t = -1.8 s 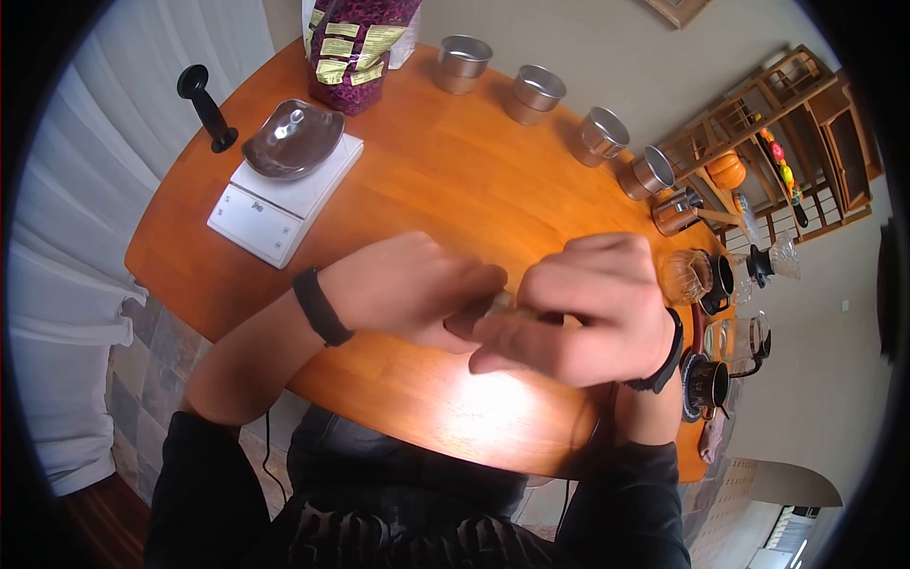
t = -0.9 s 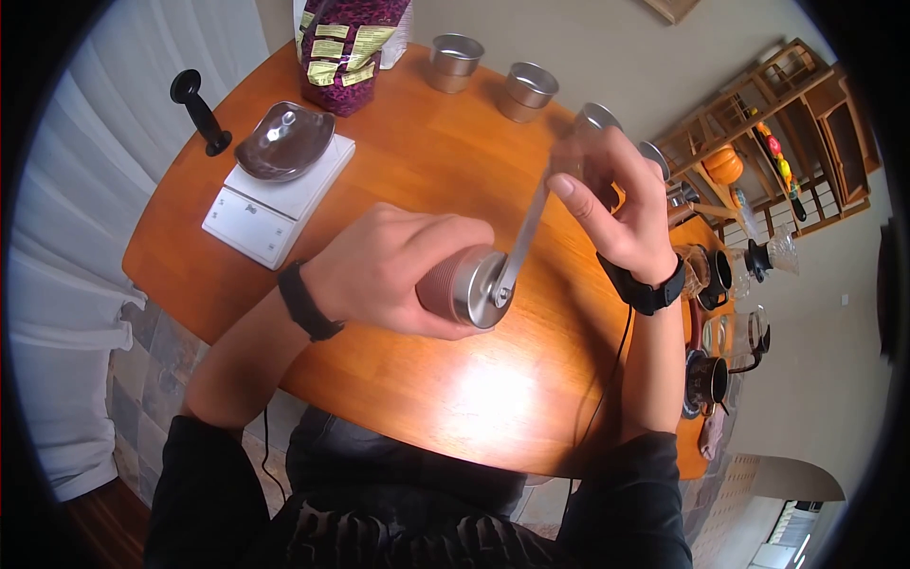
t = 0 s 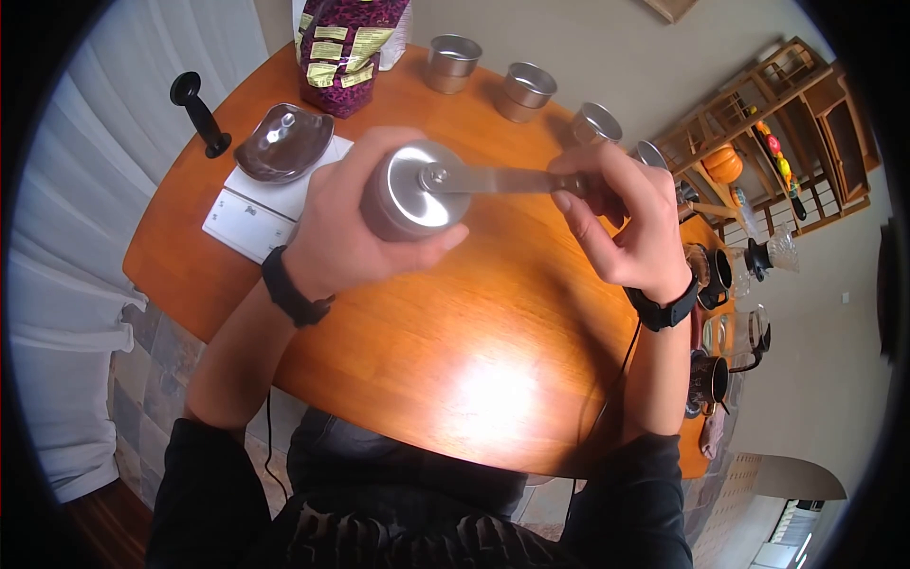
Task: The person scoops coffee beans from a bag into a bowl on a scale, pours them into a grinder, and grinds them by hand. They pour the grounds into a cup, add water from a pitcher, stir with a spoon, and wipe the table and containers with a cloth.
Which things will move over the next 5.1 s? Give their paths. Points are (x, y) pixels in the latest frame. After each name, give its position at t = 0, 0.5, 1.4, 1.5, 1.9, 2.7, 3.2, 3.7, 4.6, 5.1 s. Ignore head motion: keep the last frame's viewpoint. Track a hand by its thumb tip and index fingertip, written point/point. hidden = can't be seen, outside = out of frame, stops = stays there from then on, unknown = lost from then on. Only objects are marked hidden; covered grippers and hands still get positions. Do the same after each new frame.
steel hand coffee grinder with brown grip and crank: (412, 196) (391, 162) (462, 287) (457, 298) (469, 317) (414, 198) (389, 164) (399, 167) (476, 314) (425, 202)
left hand: (447, 232)/(427, 146) (439, 186)/(411, 130) (447, 302)/(469, 264) (460, 322)/(474, 269) (464, 339)/(480, 280) (450, 231)/(428, 146) (440, 187)/(401, 121) (439, 188)/(418, 138) (476, 329)/(488, 271) (459, 241)/(441, 157)
right hand: (566, 196)/(565, 178) (544, 238)/(555, 211) (469, 362)/(437, 365) (466, 356)/(443, 352) (531, 210)/(548, 186) (555, 181)/(561, 164) (549, 216)/(549, 197) (489, 305)/(501, 277) (540, 200)/(563, 182) (560, 184)/(572, 172)

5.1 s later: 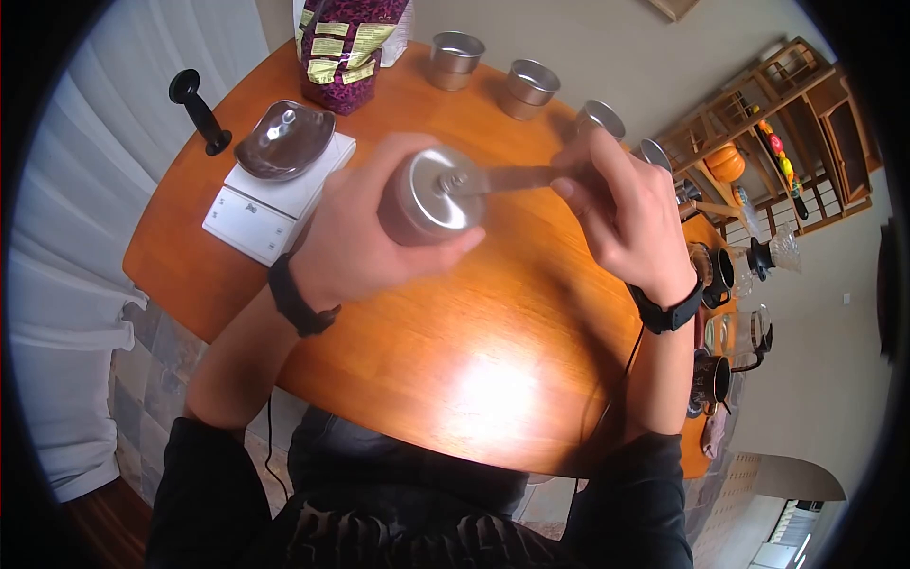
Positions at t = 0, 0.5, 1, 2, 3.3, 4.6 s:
steel hand coffee grinder with brown grip and crank: (428, 199) (403, 159) (461, 255) (469, 298) (466, 274) (397, 153)
left hand: (462, 239)/(444, 154) (439, 181)/(424, 135) (467, 277)/(475, 221) (474, 331)/(490, 251) (450, 290)/(470, 249) (434, 178)/(416, 123)
right hand: (564, 182)/(576, 170) (531, 269)/(547, 257) (460, 385)/(444, 374) (552, 167)/(571, 146) (441, 381)/(449, 358) (543, 205)/(562, 194)

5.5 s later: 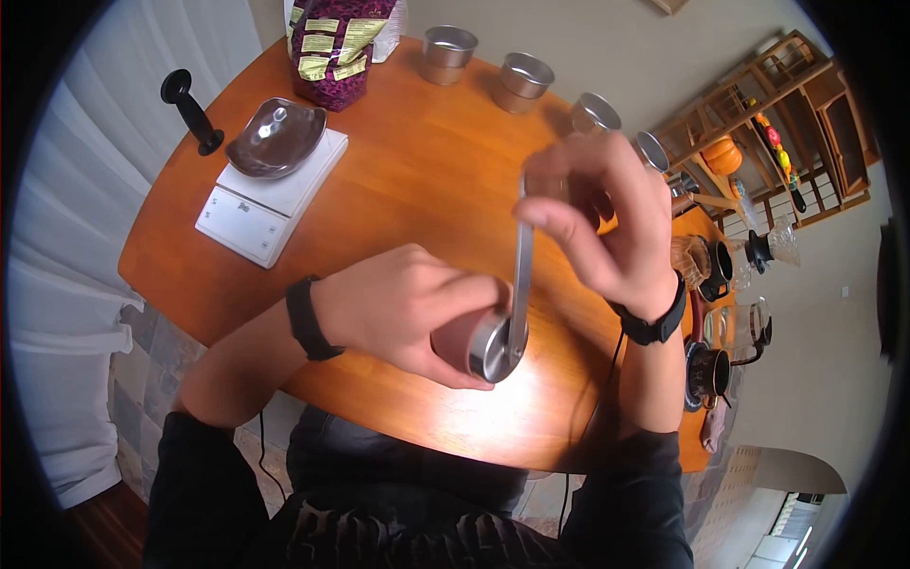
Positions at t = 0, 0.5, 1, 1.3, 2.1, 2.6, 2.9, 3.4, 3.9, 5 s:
steel hand coffee grinder with brown grip and crank: (475, 341) (429, 252) (395, 155) (481, 272) (422, 176) (498, 341) (397, 203) (460, 230) (490, 337) (483, 269)
left hand: (478, 379)/(492, 315) (456, 334)/(462, 204) (424, 170)/(405, 131) (489, 287)/(490, 250) (434, 200)/(424, 158) (479, 334)/(510, 298) (437, 230)/(434, 155) (473, 257)/(459, 206) (465, 355)/(499, 304) (483, 301)/(479, 253)
right hand: (516, 201)/(547, 172) (558, 149)/(577, 149) (486, 272)/(517, 250) (445, 431)/(431, 414) (515, 292)/(524, 275) (484, 236)/(509, 202) (556, 164)/(577, 142) (457, 384)/(485, 349) (498, 220)/(511, 188) (448, 380)/(465, 377)

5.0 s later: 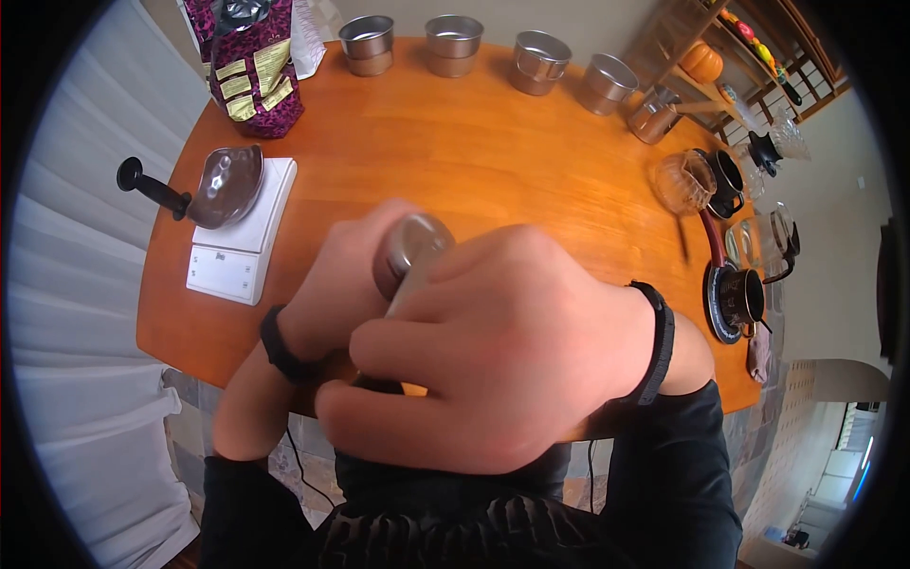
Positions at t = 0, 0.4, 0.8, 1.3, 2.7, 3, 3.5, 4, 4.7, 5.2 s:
steel hand coffee grinder with brown grip and crank: (411, 256) (438, 327) (308, 228) (392, 246) (328, 193) (359, 233) (417, 303) (277, 192) (399, 261) (399, 303)
left hand: (442, 285)/(425, 236) (445, 355)/(461, 296) (370, 245)/(344, 171) (437, 270)/(409, 214) (382, 192)/(344, 159) (445, 298)/(433, 240) (440, 331)/(436, 261) (333, 192)/(301, 148) (427, 278)/(411, 227) (428, 327)/(420, 262)
right hand: (371, 389)/(382, 384) (409, 197)/(404, 161) (477, 128)/(488, 104) (406, 407)/(388, 405) (406, 325)/(398, 308) (350, 379)/(360, 364) (406, 128)/(408, 92) (457, 166)/(457, 140) (378, 403)/(363, 400) (415, 117)/(417, 81)

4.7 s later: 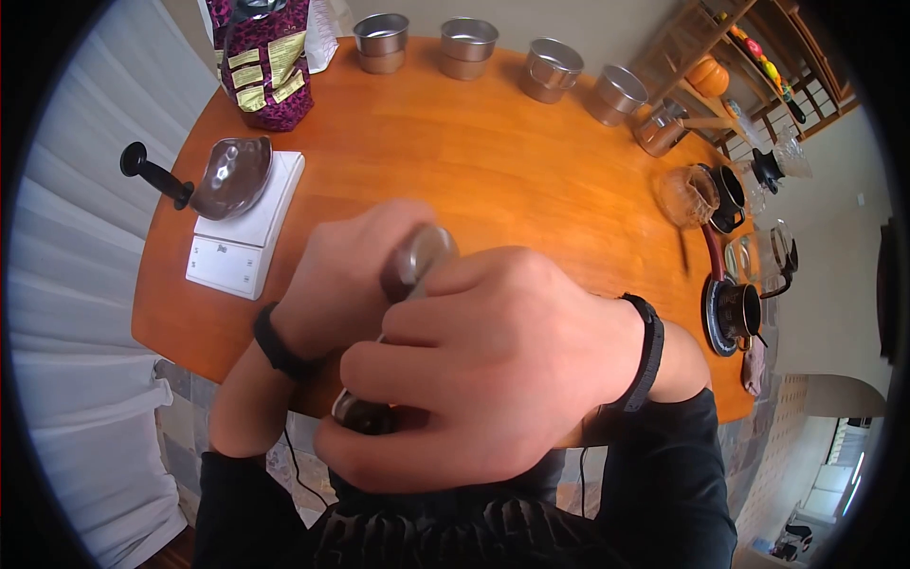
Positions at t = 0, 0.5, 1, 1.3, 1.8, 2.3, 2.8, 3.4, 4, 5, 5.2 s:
steel hand coffee grinder with brown grip and crank: (417, 263) (415, 306) (281, 197) (288, 192) (407, 248) (424, 298) (277, 192) (418, 261) (389, 285) (422, 270) (448, 346)
left hand: (440, 281)/(427, 229) (438, 330)/(436, 264) (332, 202)/(308, 140) (338, 199)/(314, 139) (428, 266)/(410, 213) (442, 317)/(439, 252) (334, 186)/(298, 141) (438, 280)/(426, 231) (424, 304)/(408, 225) (446, 307)/(438, 247) (467, 357)/(476, 296)
right hand: (393, 407)/(380, 404) (444, 119)/(449, 83) (475, 161)/(470, 140) (441, 278)/(438, 240) (379, 408)/(375, 385) (454, 118)/(460, 80) (476, 183)/(472, 167) (401, 380)/(368, 381) (482, 117)/(493, 95) (401, 401)/(398, 391) (418, 252)/(394, 234)

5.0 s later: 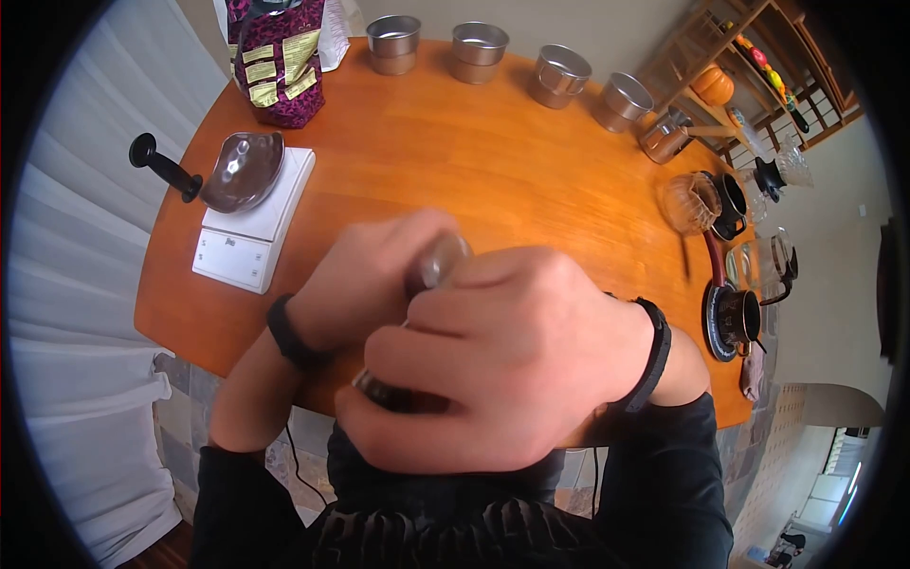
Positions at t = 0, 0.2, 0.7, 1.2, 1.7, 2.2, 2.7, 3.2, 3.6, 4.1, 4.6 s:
steel hand coffee grinder with brown grip and crank: (435, 266) (459, 340) (304, 194) (352, 197) (346, 188) (388, 201) (399, 200) (430, 204) (427, 229) (431, 248) (523, 126)
left hand: (455, 304)/(449, 245) (475, 353)/(486, 292) (354, 203)/(326, 144) (401, 207)/(373, 166) (393, 196)/(356, 143) (435, 236)/(386, 152) (440, 257)/(429, 176) (429, 250)/(410, 203) (425, 287)/(430, 243) (407, 325)/(439, 268) (495, 195)/(489, 131)
right hand: (413, 392)/(411, 381) (434, 247)/(413, 228) (492, 152)/(492, 134) (413, 368)/(398, 333) (434, 270)/(432, 175) (395, 237)/(401, 156) (433, 234)/(410, 138) (394, 240)/(421, 158) (394, 263)/(411, 180) (408, 289)/(409, 198) (481, 150)/(514, 78)

